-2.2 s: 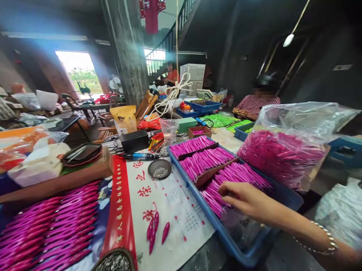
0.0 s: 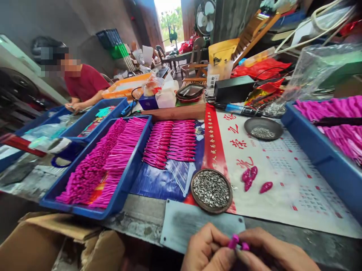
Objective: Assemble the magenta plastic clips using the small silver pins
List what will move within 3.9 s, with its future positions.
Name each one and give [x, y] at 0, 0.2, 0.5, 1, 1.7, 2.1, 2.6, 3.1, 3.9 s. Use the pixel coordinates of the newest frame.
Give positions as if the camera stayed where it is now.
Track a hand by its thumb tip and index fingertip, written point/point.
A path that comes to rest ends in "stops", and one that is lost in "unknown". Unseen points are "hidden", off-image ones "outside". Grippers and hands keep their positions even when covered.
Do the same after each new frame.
pair of magenta plastic clip arms: hidden [240, 246] [240, 251] [240, 261] [242, 263] [235, 242] [249, 242] [256, 255] [257, 256]

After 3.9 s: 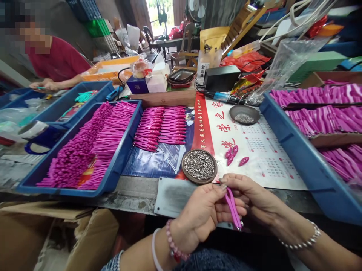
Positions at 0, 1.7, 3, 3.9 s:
pair of magenta plastic clip arms: [232, 207] [210, 234] [218, 223] [225, 241]
magenta oval clip cap: [244, 161] [222, 214] [221, 204] [225, 227]
left hand: [225, 185]/[239, 193] [205, 218]/[218, 234] [215, 205]/[226, 221] [222, 216]/[232, 237]
right hand: [221, 181]/[227, 189] [216, 197]/[219, 206] [220, 184]/[217, 194] [221, 201]/[231, 216]

